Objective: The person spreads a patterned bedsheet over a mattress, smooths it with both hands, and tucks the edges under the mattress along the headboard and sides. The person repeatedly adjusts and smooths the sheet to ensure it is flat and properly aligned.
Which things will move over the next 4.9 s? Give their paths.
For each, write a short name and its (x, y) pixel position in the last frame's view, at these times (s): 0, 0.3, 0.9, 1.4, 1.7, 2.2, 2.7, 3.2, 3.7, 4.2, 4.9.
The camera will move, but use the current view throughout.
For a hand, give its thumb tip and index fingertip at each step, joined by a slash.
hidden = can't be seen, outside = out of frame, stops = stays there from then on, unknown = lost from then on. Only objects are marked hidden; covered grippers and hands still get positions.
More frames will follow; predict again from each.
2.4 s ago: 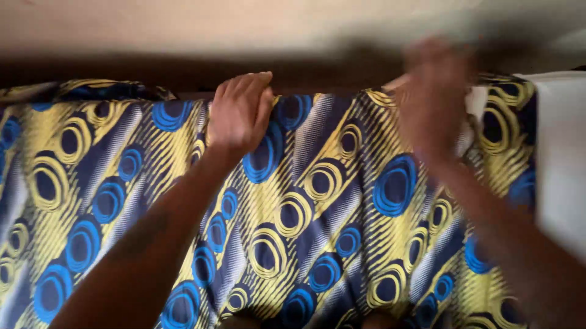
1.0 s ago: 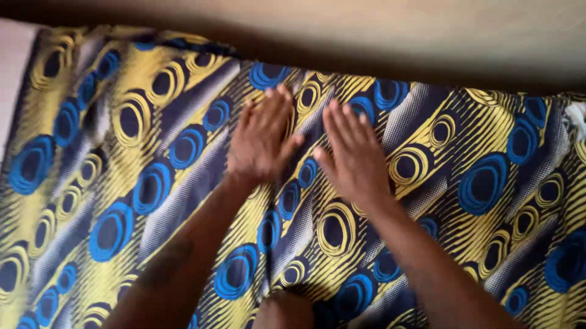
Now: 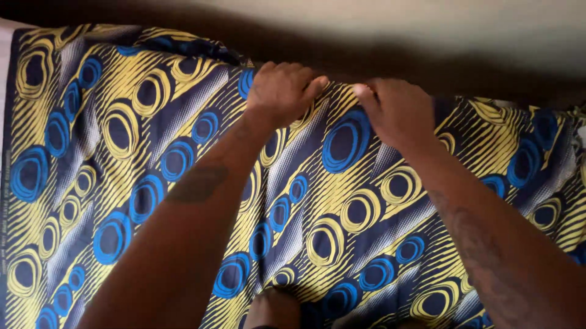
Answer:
blue and yellow patterned bedsheet: (293, 201) (294, 196) (301, 185) (315, 183) (315, 186) (320, 189) (307, 191) (271, 202) (214, 200) (197, 159) (199, 149)
left hand: (325, 80)/(314, 81) (293, 69)/(275, 82) (349, 83)/(332, 93) (354, 79)/(336, 89) (356, 79)/(334, 90) (358, 84)/(335, 93) (352, 78)/(325, 91) (152, 49)/(138, 56) (125, 54)/(113, 47) (118, 47)/(102, 41) (121, 46)/(109, 41)
right hand: (356, 87)/(372, 97) (432, 86)/(442, 113) (360, 88)/(373, 94) (397, 76)/(414, 99) (395, 85)/(410, 102) (399, 87)/(413, 107) (403, 86)/(414, 105) (200, 76)/(227, 67) (166, 62)/(200, 70) (165, 66)/(199, 68) (165, 66)/(196, 64)

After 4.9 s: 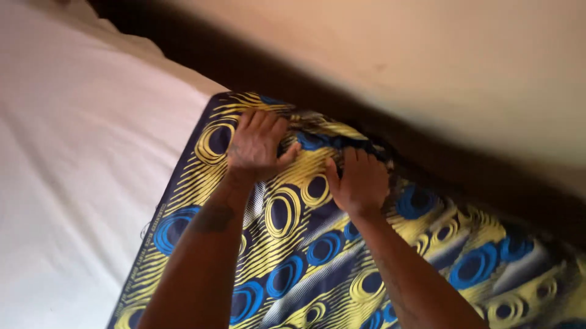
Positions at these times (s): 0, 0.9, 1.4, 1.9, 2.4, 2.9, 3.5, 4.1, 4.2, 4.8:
blue and yellow patterned bedsheet: (357, 256) (329, 276) (334, 270) (330, 266) stops
left hand: (302, 144)/(284, 130) (294, 136)/(279, 122) (279, 112)/(282, 116) (302, 125)/(284, 118) (302, 125)/(287, 112) (311, 124)/(321, 127) (320, 121)/(307, 111) (313, 116)/(315, 118) (315, 117)/(317, 113) (310, 108)/(306, 111)
right hand: (326, 162)/(347, 161) (321, 152)/(341, 157) (350, 137)/(352, 139) (340, 137)/(353, 143) (335, 137)/(339, 130) (330, 141)/(343, 123) (330, 123)/(337, 136) (328, 127)/(327, 117) (320, 122)/(325, 121) (327, 121)/(325, 118)

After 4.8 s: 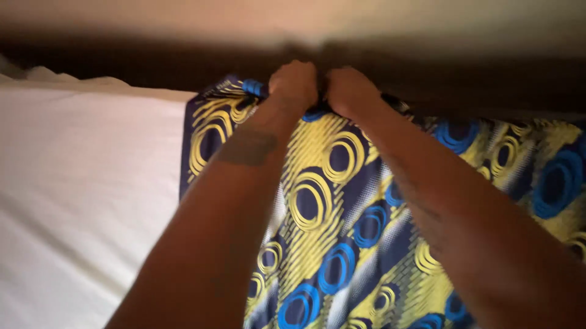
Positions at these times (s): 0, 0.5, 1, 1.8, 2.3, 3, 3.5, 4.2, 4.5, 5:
left hand: (306, 85)/(304, 90) (325, 99)/(327, 96) (315, 94)/(316, 88) (315, 105)/(319, 97) (315, 89)/(316, 96) (307, 100)/(301, 98) (333, 103)/(328, 105) (334, 103)/(333, 105) (335, 106)/(334, 107) (337, 106)/(340, 104)
right hand: (329, 91)/(326, 90) (338, 108)/(337, 111) (328, 96)/(326, 89) (346, 114)/(347, 97) (343, 95)/(340, 87) (356, 122)/(356, 105) (355, 96)/(358, 100) (378, 112)/(377, 103) (362, 102)/(369, 106) (402, 112)/(389, 99)

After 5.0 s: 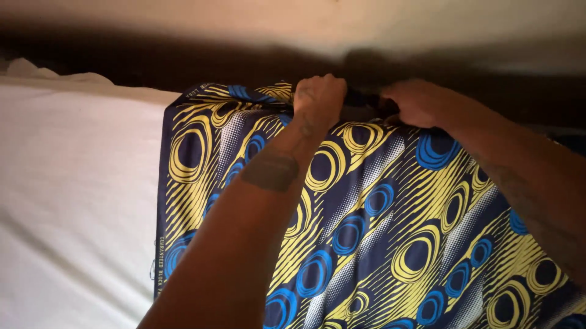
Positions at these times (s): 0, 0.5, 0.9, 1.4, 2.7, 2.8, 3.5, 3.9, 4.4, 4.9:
blue and yellow patterned bedsheet: (375, 242) (374, 242) (360, 236) (360, 235) (353, 235) (354, 232) (345, 233) (341, 232) (336, 233) (356, 228)
left hand: (327, 103)/(330, 101) (325, 104)/(327, 105) (244, 87)/(268, 90) (253, 72)/(252, 72) (244, 98)/(252, 88) (245, 98)/(253, 91) (217, 87)/(220, 94) (229, 94)/(233, 93) (223, 93)/(223, 101) (261, 97)/(258, 94)
right hand: (393, 112)/(381, 98) (368, 97)/(370, 102) (374, 93)/(374, 94) (351, 95)/(344, 87) (289, 96)/(292, 98) (302, 105)/(284, 95) (268, 91)/(267, 83) (266, 87)/(269, 89) (246, 93)/(251, 83) (248, 105)/(262, 92)

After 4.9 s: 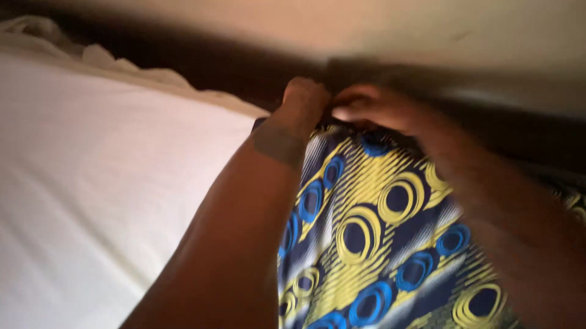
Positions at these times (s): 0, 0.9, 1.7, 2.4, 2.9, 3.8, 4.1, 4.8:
blue and yellow patterned bedsheet: (407, 256) (403, 254) (434, 304) (443, 301) (424, 295) (440, 289) (439, 286) (438, 281)
left hand: (317, 106)/(313, 103) (305, 109)/(306, 113) (367, 144)/(365, 138) (374, 151)/(362, 124) (328, 129)/(298, 137) (323, 130)/(304, 130) (320, 130)/(303, 128) (330, 125)/(312, 124)
right hand: (324, 118)/(330, 104) (368, 111)/(367, 110) (356, 246)/(363, 173) (428, 159)/(458, 134) (446, 163)/(465, 180) (450, 164)/(463, 165) (450, 164)/(464, 165) (461, 159)/(473, 166)

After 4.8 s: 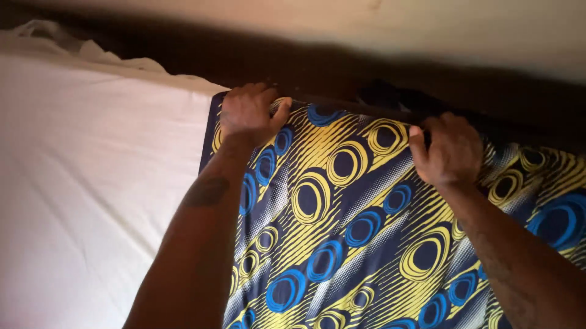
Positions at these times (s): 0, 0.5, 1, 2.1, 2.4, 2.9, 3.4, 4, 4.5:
blue and yellow patterned bedsheet: (389, 242) (386, 235) (388, 239) (373, 239) (379, 240) (399, 241) (434, 261) stops
left hand: (288, 99)/(275, 100) (289, 103)/(273, 103) (290, 100)/(277, 105) (291, 89)/(267, 94) (379, 155)/(386, 126) (397, 159)/(391, 123) (401, 167)/(391, 131) (394, 165)/(387, 131) (401, 164)/(391, 129)
right hand: (414, 128)/(429, 135) (414, 131)/(428, 136) (417, 127)/(430, 135) (404, 123)/(419, 132) (404, 120)/(421, 134) (395, 114)/(409, 120) (570, 188)/outside (538, 194)/outside (458, 202)/(513, 170)

